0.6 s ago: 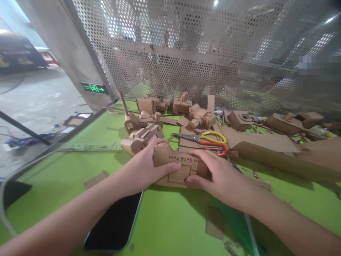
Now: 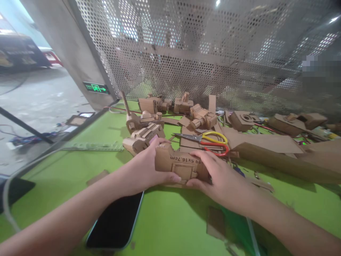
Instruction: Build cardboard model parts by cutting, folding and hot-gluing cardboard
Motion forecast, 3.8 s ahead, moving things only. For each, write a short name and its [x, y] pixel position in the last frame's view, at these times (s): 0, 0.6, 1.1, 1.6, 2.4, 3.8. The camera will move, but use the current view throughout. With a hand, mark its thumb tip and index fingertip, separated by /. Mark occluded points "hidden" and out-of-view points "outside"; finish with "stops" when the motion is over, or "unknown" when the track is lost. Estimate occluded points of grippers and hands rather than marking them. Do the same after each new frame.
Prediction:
cardboard box model with frame flap: [180, 167] [180, 169] [178, 168] [178, 160] [177, 160] [176, 162]
right hand: [185, 179]/[188, 154] [187, 182]/[188, 157] [190, 186]/[189, 151] [190, 178]/[187, 149] [198, 171]/[187, 155] [268, 203]/[250, 175]

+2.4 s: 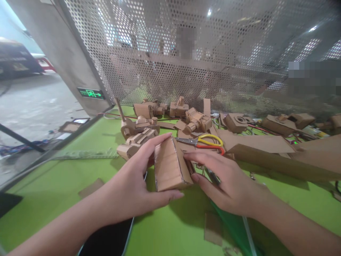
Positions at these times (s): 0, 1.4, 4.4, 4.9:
cardboard box model with frame flap: [172, 166] [170, 168] [178, 186] [178, 187]
blue hot glue gun: hidden [251, 196] [261, 226] [270, 231]
left hand: [183, 191]/[172, 135] [172, 194]/[171, 141] [172, 206]/[178, 152] [172, 205]/[176, 154]
right hand: [193, 176]/[182, 160] [263, 204]/[245, 177] [245, 223]/[223, 180] [254, 239]/[231, 186]

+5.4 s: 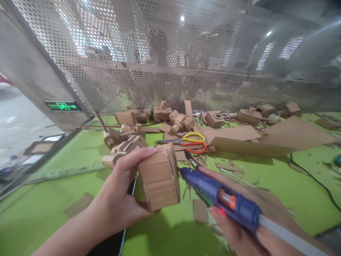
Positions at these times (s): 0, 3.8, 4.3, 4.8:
cardboard box model with frame flap: [160, 178] [159, 180] [164, 180] [170, 177]
blue hot glue gun: hidden [211, 161] [211, 160] [207, 155]
left hand: [161, 196]/[151, 151] [143, 198]/[143, 146] unknown

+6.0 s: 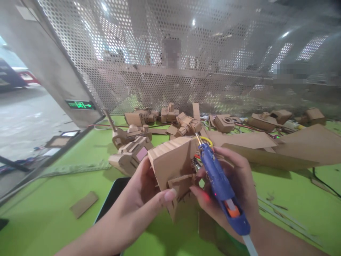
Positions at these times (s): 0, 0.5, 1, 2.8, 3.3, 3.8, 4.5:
cardboard box model with frame flap: [175, 174] [176, 176] [174, 174] [169, 170] [162, 146] [169, 150] [172, 155]
blue hot glue gun: [223, 187] [225, 187] [227, 189] hidden [241, 192] [223, 180] [218, 184]
left hand: [178, 184]/[174, 150] [175, 182]/[175, 153] [175, 181]/[173, 149] [169, 168]/[158, 153] [155, 172]/[136, 142] [156, 175]/[138, 142] [155, 176]/[141, 142]

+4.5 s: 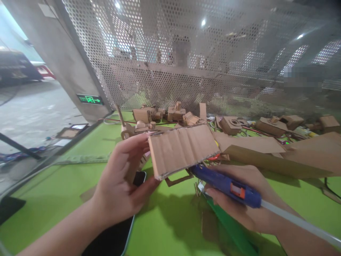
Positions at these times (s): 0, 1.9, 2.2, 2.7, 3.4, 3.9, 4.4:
cardboard box model with frame flap: [183, 151] [174, 162] [174, 161] [174, 161] [173, 159] [169, 157] [172, 159]
blue hot glue gun: [226, 185] [244, 197] [245, 198] [249, 196] [250, 193] [241, 183] hidden
left hand: [165, 171]/[155, 137] [164, 151]/[171, 138] [164, 151]/[171, 139] [164, 150]/[171, 138] [162, 149]/[165, 134] [156, 144]/[162, 131] [154, 146]/[160, 133]
right hand: [210, 192]/[201, 179] [218, 208]/[237, 225] [213, 208]/[235, 223] [215, 202]/[239, 222] [215, 206]/[226, 206] [236, 210]/[216, 196] unknown

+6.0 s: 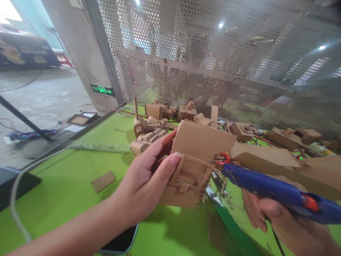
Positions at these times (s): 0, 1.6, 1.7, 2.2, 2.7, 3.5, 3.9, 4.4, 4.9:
cardboard box model with frame flap: [194, 163] [188, 174] [189, 180] [186, 201] [185, 207] [183, 199] [180, 191] [180, 190] [182, 199]
blue hot glue gun: [281, 193] [291, 189] [289, 187] [261, 199] [260, 198] [258, 197] [261, 200] stops
left hand: [191, 155]/[184, 129] [192, 161]/[190, 143] [192, 166]/[192, 150] [192, 178]/[200, 166] [193, 177]/[197, 175] [189, 177]/[194, 168] [187, 164]/[190, 162] [185, 164]/[190, 162] [192, 173]/[195, 171]
right hand: [261, 207]/[260, 226] [299, 202]/[260, 206] [290, 198]/[256, 205] [254, 212]/[250, 224] unknown

